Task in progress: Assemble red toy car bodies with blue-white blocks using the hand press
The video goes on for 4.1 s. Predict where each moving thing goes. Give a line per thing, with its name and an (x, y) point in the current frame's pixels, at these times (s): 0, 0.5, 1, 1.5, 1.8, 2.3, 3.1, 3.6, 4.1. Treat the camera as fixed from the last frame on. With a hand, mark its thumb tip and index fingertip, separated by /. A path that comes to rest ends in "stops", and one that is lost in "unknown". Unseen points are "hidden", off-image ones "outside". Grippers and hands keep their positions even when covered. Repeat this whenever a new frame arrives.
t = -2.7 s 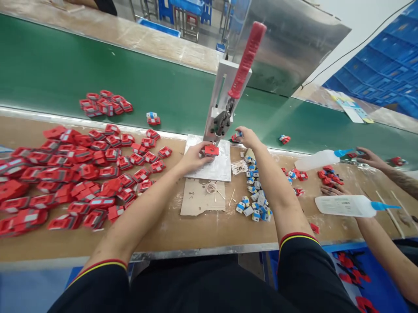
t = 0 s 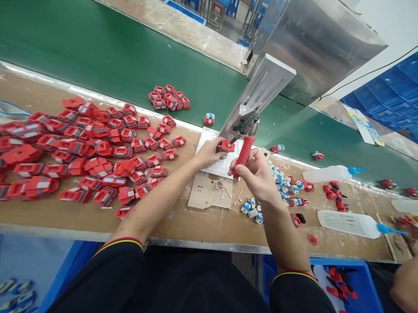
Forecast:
red toy car body: hidden hidden hidden (162, 101) (162, 101) (178, 97) (211, 174) (210, 175) (215, 184)
red-handled press lever: (243, 156) (236, 147) stops
bunch of red toy car bodies: (169, 98) (169, 98) (186, 99) (175, 132) (177, 147) (182, 148) stops
left hand: (225, 153)/(228, 143) (205, 136)/(214, 119) (198, 119)/(197, 105) (185, 150)/(189, 142) (188, 150)/(197, 139) (182, 107)/(181, 98) (217, 183)/(209, 171) (216, 185)/(209, 172) (218, 194)/(217, 182)
right hand: (230, 163)/(244, 161) (251, 169)/(252, 165) (243, 177)/(240, 179) (238, 179)/(235, 181) (237, 181)/(234, 183) (240, 182)/(237, 183) (227, 184)/(225, 187) (231, 182)/(231, 183) (232, 182)/(233, 185)

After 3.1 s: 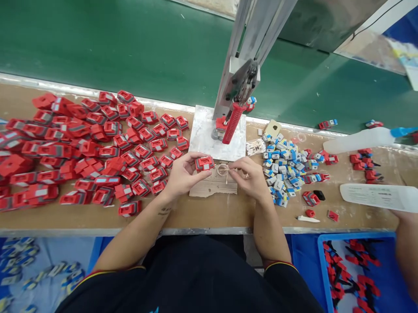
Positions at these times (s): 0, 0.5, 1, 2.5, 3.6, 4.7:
red toy car body: (204, 163) (204, 164) (211, 172) (205, 166) (209, 170) (207, 170)
thin glue swab stick: (233, 170) (229, 166) (223, 170) (226, 168) (223, 172) (224, 171)
left hand: (214, 171)/(206, 157) (214, 172)/(206, 158) (219, 181)/(216, 168) (213, 173)/(210, 163) (218, 177)/(216, 169) (215, 175)/(215, 168)
right hand: (228, 169)/(226, 172) (234, 166)/(233, 167) (231, 169)/(233, 171) (228, 168)/(227, 172) (229, 169)/(232, 172) (230, 170)/(232, 172)

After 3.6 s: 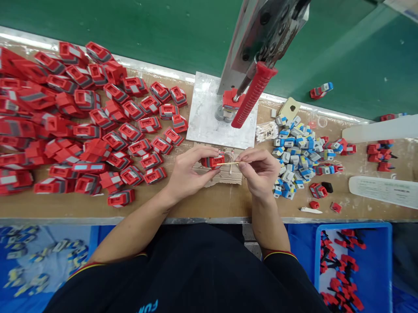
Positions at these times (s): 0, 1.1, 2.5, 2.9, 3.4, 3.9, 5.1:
red toy car body: (213, 161) (211, 161) (204, 153) (201, 154) (208, 159) (213, 157) (213, 166)
blue-white block: hidden hidden hidden hidden (299, 148) (246, 174) (227, 171)
left hand: (223, 168)/(221, 158) (219, 165)/(220, 158) (214, 162)/(207, 147) (213, 161)/(207, 147) (218, 169)/(214, 152) (220, 169)/(214, 150) (214, 169)/(224, 156)
right hand: (238, 162)/(241, 164) (238, 161)/(240, 165) (275, 144)/(271, 136) (297, 141)/(296, 130) (295, 153)/(303, 139) (244, 184)/(241, 167) (229, 174)/(255, 170)

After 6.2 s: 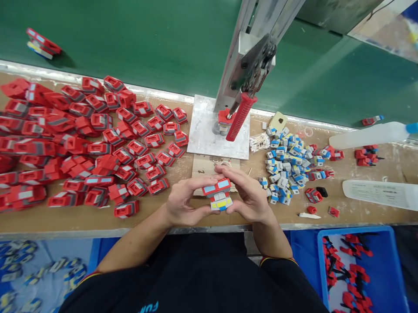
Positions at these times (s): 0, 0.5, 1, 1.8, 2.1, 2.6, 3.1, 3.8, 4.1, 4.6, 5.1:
red toy car with blue-white block: (224, 117) (224, 117) (224, 117) (224, 117) (224, 117) (224, 117) (224, 117) (249, 163) (268, 169) (263, 98) (327, 105)
red toy car body: (216, 187) (217, 189) (219, 186) (234, 216) (195, 163) (216, 133) (209, 131) (228, 181) (209, 144) (200, 111) (226, 112)
blue-white block: (221, 203) (221, 203) (221, 203) (237, 237) (195, 176) hidden hidden (220, 195) (205, 161) (205, 122) hidden
left hand: (220, 214)/(217, 181) (220, 212)/(218, 181) (223, 217)/(224, 179) (242, 257)/(240, 214) (203, 185)/(205, 161) (214, 148)/(224, 137) (208, 151)/(216, 134) (210, 208)/(228, 178) (202, 168)/(206, 136) (215, 127)/(198, 103) (227, 127)/(226, 106)
right hand: (225, 218)/(221, 169) (221, 216)/(217, 177) (224, 212)/(220, 176) (238, 250)/(227, 199) (247, 182)/(247, 149) (236, 168)/(222, 147) unknown

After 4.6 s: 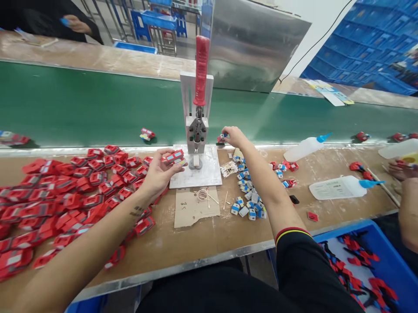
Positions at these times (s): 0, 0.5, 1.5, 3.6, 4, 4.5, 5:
red toy car with blue-white block: (223, 138) (215, 150) stops
red toy car body: (173, 156) (195, 153) (194, 156) stops
red-handled press lever: (201, 71) (201, 71) (201, 161) (216, 157) (216, 157) (208, 160) (209, 155)
left hand: (184, 165)/(172, 151) (198, 163)/(195, 149) (199, 164)/(197, 151) (199, 162)/(199, 153) (200, 163)/(199, 152) (201, 162)/(199, 153) (203, 162)/(199, 154)
right hand: (225, 139)/(221, 137) (229, 95)/(226, 79) (197, 162)/(186, 156) (194, 153)/(200, 152) (219, 140)/(225, 139) (191, 173)/(189, 176) (192, 154)/(193, 165)

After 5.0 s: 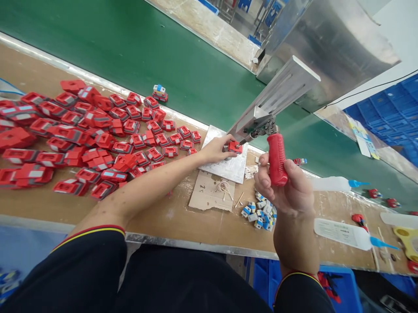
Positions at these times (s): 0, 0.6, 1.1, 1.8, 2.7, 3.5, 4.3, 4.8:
red-handled press lever: (277, 160) (270, 161) (256, 163) (246, 151) stops
thin glue swab stick: hidden hidden hidden hidden (225, 187) (225, 185) (234, 189) (233, 188)
red toy car body: hidden hidden hidden hidden (196, 144) (209, 172) (219, 190) (219, 190)
left hand: (236, 156)/(235, 146) (235, 155)/(236, 145) (231, 155)/(235, 147) (217, 151)/(226, 135) (196, 151)/(199, 143) (217, 180)/(209, 165) (226, 198)/(222, 186) (226, 198)/(223, 186)
right hand: (285, 157)/(260, 164) (273, 162)/(254, 166) (243, 174)/(237, 170) (257, 168)/(258, 159) (226, 188)/(222, 190) (224, 186)/(223, 189) (242, 189)/(242, 192) (241, 188)/(241, 192)

